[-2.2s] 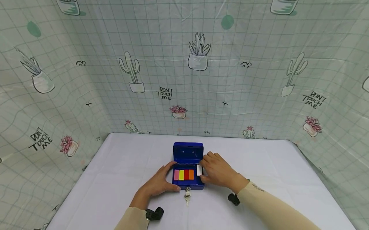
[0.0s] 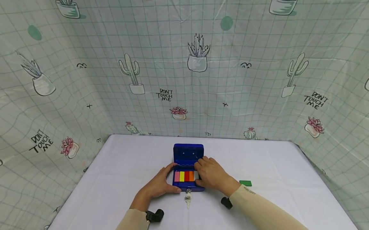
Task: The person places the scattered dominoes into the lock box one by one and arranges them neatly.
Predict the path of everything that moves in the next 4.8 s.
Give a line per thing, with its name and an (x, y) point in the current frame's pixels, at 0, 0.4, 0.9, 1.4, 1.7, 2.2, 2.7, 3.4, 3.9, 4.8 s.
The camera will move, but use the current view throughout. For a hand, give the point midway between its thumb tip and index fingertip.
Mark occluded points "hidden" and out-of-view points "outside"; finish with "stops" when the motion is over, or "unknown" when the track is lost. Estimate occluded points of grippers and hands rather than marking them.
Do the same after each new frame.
green domino: (246, 183) (246, 183) (246, 183) (246, 184) (244, 186) (243, 187) (242, 186) (220, 172) (201, 170) hidden
right hand: (197, 174) (202, 172) (233, 176) (250, 186) (250, 191) (244, 184) (243, 184) (223, 172) (204, 170) (202, 171)

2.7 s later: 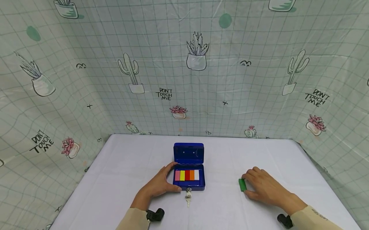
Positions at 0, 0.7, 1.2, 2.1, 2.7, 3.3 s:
green domino: (243, 185) (220, 171) (201, 169) hidden hidden hidden
right hand: (243, 183) (223, 171) (204, 169) (202, 170) stops

